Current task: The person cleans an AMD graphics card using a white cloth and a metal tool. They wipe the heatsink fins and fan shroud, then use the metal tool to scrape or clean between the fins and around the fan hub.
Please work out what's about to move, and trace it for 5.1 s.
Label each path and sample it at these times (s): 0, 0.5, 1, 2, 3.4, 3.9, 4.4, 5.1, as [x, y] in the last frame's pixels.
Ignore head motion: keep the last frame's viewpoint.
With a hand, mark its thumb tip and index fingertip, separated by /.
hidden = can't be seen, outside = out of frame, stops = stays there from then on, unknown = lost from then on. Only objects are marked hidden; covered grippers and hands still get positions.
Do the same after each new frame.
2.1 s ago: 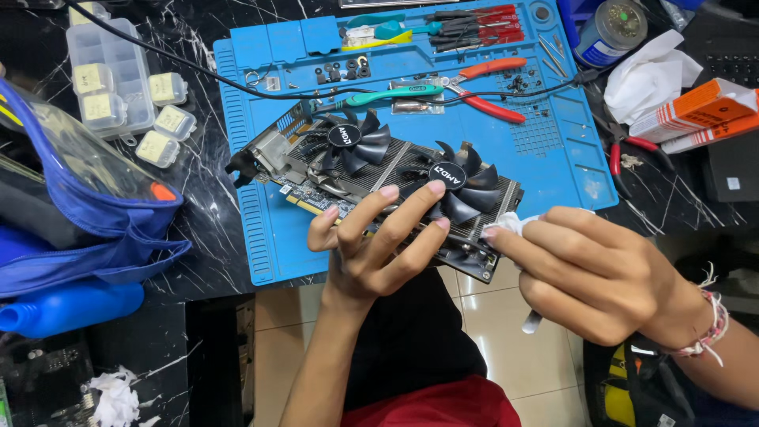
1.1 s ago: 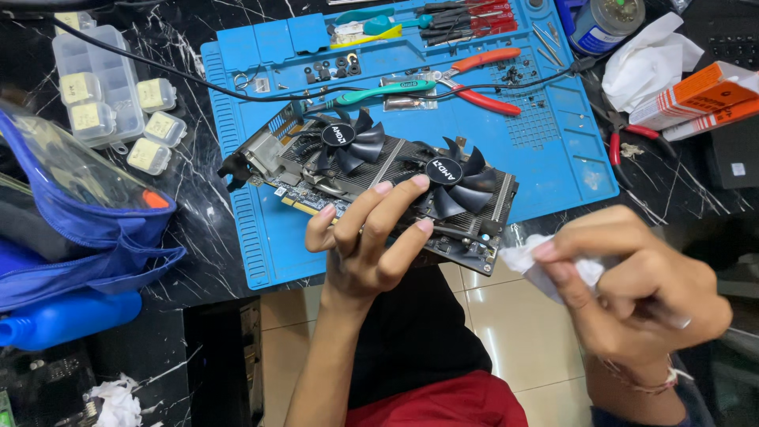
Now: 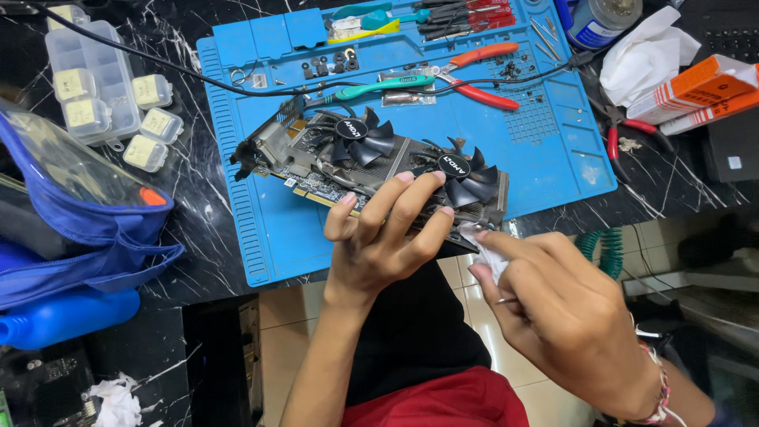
small crumpled white tissue: [490, 256] [493, 253] [496, 249] [539, 262] [514, 259] [513, 243] [512, 236] [569, 227]
metal tweezers: [508, 300] hidden hidden [634, 309] [569, 250] [549, 223] [533, 200] [621, 161]
left hand: [437, 183]/[441, 213] [442, 185]/[444, 214] [436, 187]/[440, 215] [380, 233]/[391, 245] [389, 226]/[405, 243] [404, 221]/[415, 239] [417, 219]/[424, 236] [435, 201]/[447, 207]
right hand: [478, 271]/[521, 303] [486, 265]/[495, 290] [496, 270]/[530, 290] [530, 250]/[603, 312] [485, 245]/[565, 275] [484, 230]/[543, 242] [492, 230]/[535, 223] [563, 193]/[602, 199]

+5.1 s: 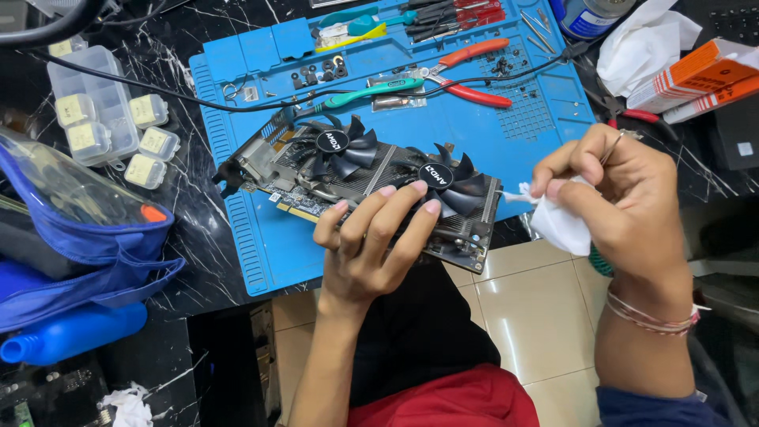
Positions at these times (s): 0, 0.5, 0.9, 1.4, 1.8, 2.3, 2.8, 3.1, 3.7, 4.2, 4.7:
AMD dual-fan graphics card: [371, 189] [366, 193] [376, 209] [374, 209] [373, 204] [417, 167] [434, 152] [423, 158] [401, 152] [393, 152] [392, 153]
small crumpled white tissue: [560, 221] [529, 242] [526, 275] [504, 291] [506, 296] [562, 270] [572, 261] [564, 252] [616, 161] [543, 122] [539, 136]
left hand: [422, 200]/[433, 206] [381, 223]/[386, 229] [374, 248]/[347, 244] [365, 249]/[336, 242] [363, 250]/[337, 241] [441, 204]/[464, 181] [507, 188]/[501, 150] [507, 191]/[493, 144] [455, 157]/[463, 156] [448, 168]/[454, 167] [450, 170]/[456, 168]
right hand: [553, 186]/[591, 191] [505, 190]/[477, 176] [495, 267]/[490, 224] [483, 287]/[488, 234] [492, 281]/[493, 228] [565, 216]/[557, 192] [567, 198]/[532, 170] [550, 191]/[514, 167] [591, 94]/[552, 102] [511, 93]/[474, 110] [500, 114]/[476, 121]

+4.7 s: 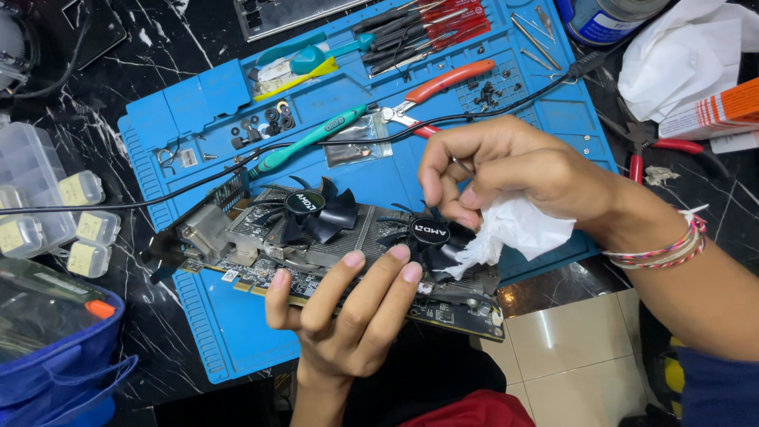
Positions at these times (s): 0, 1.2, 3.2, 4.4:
small crumpled white tissue: [518, 231] [492, 259] [459, 293] [452, 314]
metal tweezers: hidden [491, 151] [624, 356] outside
left hand: [410, 265]/[413, 272] [408, 267]/[412, 273] [406, 254]/[409, 274] [431, 263]/[420, 311]
right hand: [468, 200]/[438, 206] [477, 178]/[458, 169] [645, 361]/[571, 329] outside/[585, 415]

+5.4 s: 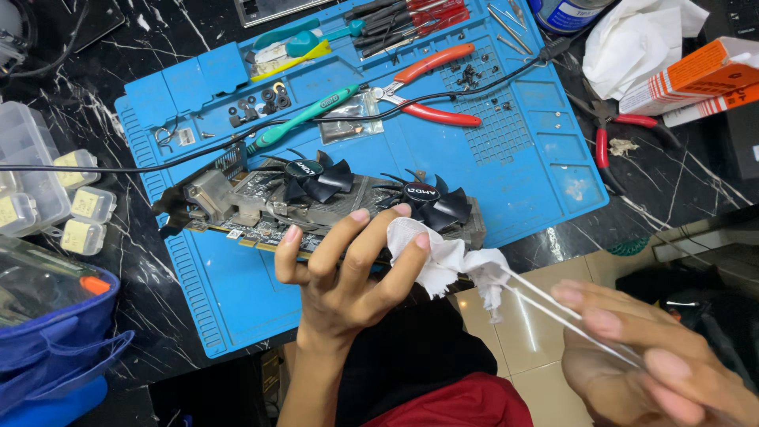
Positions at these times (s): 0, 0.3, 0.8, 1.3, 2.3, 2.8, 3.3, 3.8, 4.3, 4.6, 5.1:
small crumpled white tissue: [448, 261] [448, 264] [445, 264] [447, 264] [458, 279] [487, 271] [463, 266] [449, 275] [484, 266] [486, 260] [480, 258]
metal tweezers: [581, 325] [587, 333] [571, 326] [598, 296] hidden hidden hidden [463, 301] [496, 264] [469, 234] [487, 259]
left hand: [400, 203]/[417, 242] [404, 202]/[417, 242] [404, 206]/[418, 242] [406, 204]/[411, 243] [401, 220]/[395, 261] [407, 217]/[402, 253] [406, 218]/[404, 252] [408, 224]/[407, 251] [410, 233]/[409, 251] [419, 249]/[413, 253] [421, 231]/[415, 249]
right hand: [683, 398]/[651, 354] [631, 358]/[579, 316] [594, 355]/[583, 323] [617, 305]/[614, 293] [487, 276]/[445, 269] [485, 279]/[484, 258] [486, 274]/[481, 264] [472, 291]/[462, 269] [476, 267]/[488, 251] [467, 258]/[478, 237] [497, 293]/[470, 261]

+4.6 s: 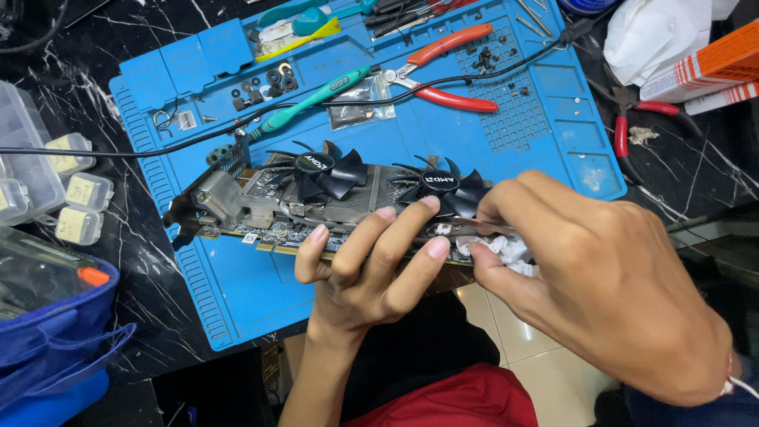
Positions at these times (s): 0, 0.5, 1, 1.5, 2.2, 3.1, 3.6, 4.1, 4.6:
AMD dual-fan graphics card: [339, 213] [342, 213] [341, 213] [342, 210] [346, 209] [351, 207] [348, 204] [356, 202] [354, 194]
small crumpled white tissue: [504, 253] [497, 250] [466, 253] [512, 235] [570, 222] [498, 162] [461, 130] stops
metal tweezers: [486, 225] [503, 251] [475, 265] [539, 242] [646, 204] [568, 179] [572, 204] [552, 219] [551, 212]
left hand: [435, 240]/[431, 245] [435, 222]/[432, 241] [437, 235]/[433, 240] [432, 231]/[434, 229] [410, 239]/[420, 248] [408, 248]/[417, 255] [411, 241]/[416, 251] [408, 235]/[415, 240] [425, 240]/[414, 230]
right hand: [483, 250]/[496, 229] [513, 286]/[486, 253] [525, 269]/[514, 266] [553, 228]/[520, 233] [612, 210]/[583, 210] [548, 189]/[528, 170] [542, 204]/[524, 196] [523, 222]/[503, 203] [524, 218]/[504, 197]

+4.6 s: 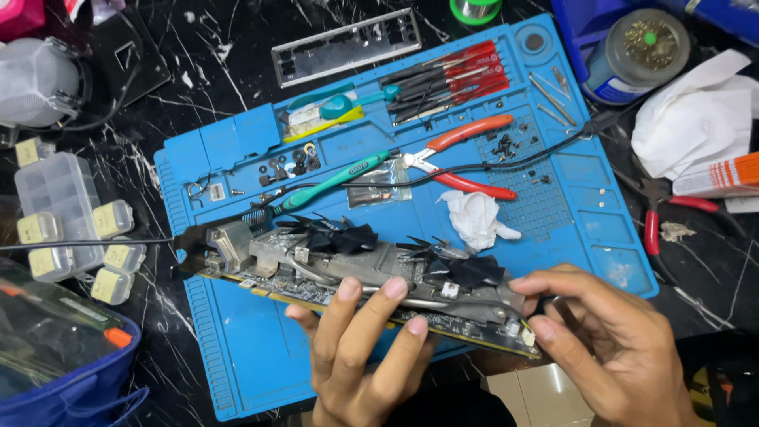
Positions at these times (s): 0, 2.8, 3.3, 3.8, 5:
AMD dual-fan graphics card: [362, 282] [365, 301] [341, 336] [335, 341] [348, 326]
metal tweezers: [567, 318] hidden [481, 381] hidden [401, 210]
left hand: [430, 342]/[418, 331] [345, 349]/[290, 332] [320, 391]/[303, 381] [334, 373]/[295, 335] [401, 389]/[373, 367]
right hand: [537, 321]/[517, 293] [577, 359]/[569, 333] [443, 370]/[443, 350] [411, 366]/[402, 339] [402, 209]/[386, 186]

